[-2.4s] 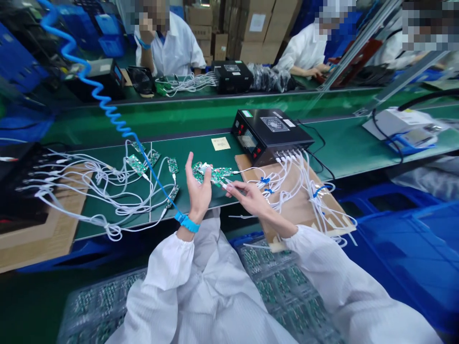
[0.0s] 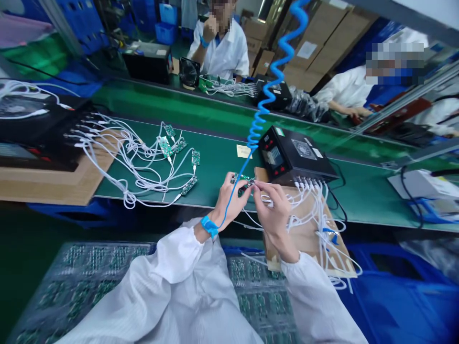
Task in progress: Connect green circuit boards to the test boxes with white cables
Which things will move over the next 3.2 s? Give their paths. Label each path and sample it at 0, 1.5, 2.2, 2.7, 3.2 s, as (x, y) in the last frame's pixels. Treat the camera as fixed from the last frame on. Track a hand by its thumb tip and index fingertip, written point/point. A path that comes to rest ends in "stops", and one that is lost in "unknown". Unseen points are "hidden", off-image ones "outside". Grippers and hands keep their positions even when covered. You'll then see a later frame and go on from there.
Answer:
green circuit board: (245, 185) (238, 187) (235, 191) stops
bunch of green circuit boards: hidden hidden (220, 195) (228, 210) (243, 205)
left hand: (251, 187)/(252, 187) (241, 185)/(240, 186) (229, 198)/(229, 199) (235, 208)/(242, 204) (249, 193)/(243, 176)
right hand: (256, 189)/(255, 184) (243, 181)/(240, 179) (243, 236)/(237, 229) (257, 237)/(240, 234) (268, 231)/(261, 224)

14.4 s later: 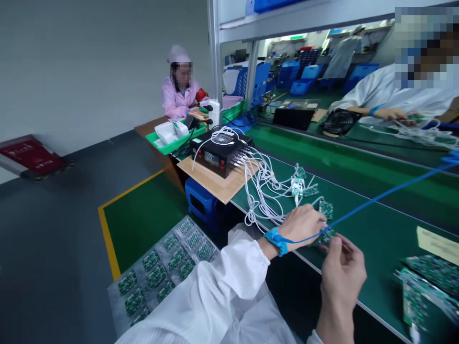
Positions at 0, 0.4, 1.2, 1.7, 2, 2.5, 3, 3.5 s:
green circuit board: (326, 236) (308, 219) (294, 208) (301, 210) (306, 211) (314, 212) (322, 214) (312, 200)
green circuit board: (326, 209) (326, 209) (326, 209) hidden hidden hidden (330, 218) hidden
white cable: (264, 227) (252, 217) hidden hidden hidden hidden hidden hidden
left hand: (326, 224)/(325, 225) (311, 207)/(306, 210) (298, 203)/(286, 203) unknown
right hand: (333, 234)/(332, 233) (310, 214)/(303, 211) (294, 198)/(284, 200) (307, 186)/(292, 203) (310, 187)/(298, 209) (331, 194)/(310, 217) (355, 200)/(328, 212) (328, 191)/(331, 204)

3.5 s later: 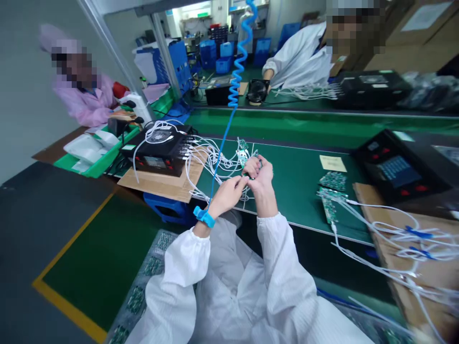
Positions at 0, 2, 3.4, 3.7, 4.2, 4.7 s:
green circuit board: (255, 168) (272, 177) (283, 162) (279, 164) (304, 153) (284, 156)
green circuit board: hidden (271, 177) (278, 165) (275, 166) (299, 154) hidden
white cable: hidden (268, 208) (269, 175) (269, 172) (257, 176) (253, 190)
left hand: (246, 180)/(237, 193) (272, 158)/(269, 177) (275, 174)/(269, 188) (275, 172)/(269, 187) (264, 171)/(260, 187) (258, 166)/(257, 176)
right hand: (263, 156)/(267, 165) (268, 152)/(263, 175) (287, 142)/(291, 159) (282, 147)/(289, 159) (306, 139)/(311, 150) (242, 157)/(246, 155)

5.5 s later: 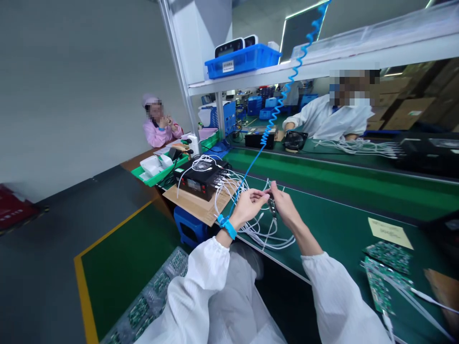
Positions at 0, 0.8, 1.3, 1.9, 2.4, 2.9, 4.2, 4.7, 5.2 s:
green circuit board: (273, 204) (269, 201) (289, 202) (295, 204) (299, 201) (333, 201) (289, 196) (288, 199) (284, 203)
green circuit board: hidden hidden (287, 203) (293, 205) (297, 201) (331, 202) (289, 196) (288, 199) (284, 203)
green circuit board: (272, 202) (268, 201) (284, 205) (290, 205) (294, 201) (327, 202) (290, 196) (290, 199) (286, 202)
white cable: (263, 196) (261, 201) (273, 210) (281, 208) (285, 204) (280, 207) hidden hidden hidden
left hand: (272, 195)/(265, 196) (268, 192)/(258, 202) (281, 212)/(275, 221) (290, 209)/(282, 217) (296, 206)/(288, 214) (285, 208)/(278, 219) (280, 188)/(277, 185) (291, 197)/(285, 196) (282, 189)/(281, 194)
right hand: (271, 181)/(264, 197) (271, 184)/(270, 203) (297, 189)/(296, 198) (303, 189)/(304, 201) (305, 186)/(309, 198) (351, 189)/(346, 197) (275, 193)/(282, 187) (273, 197)/(277, 189) (272, 197)/(274, 191)

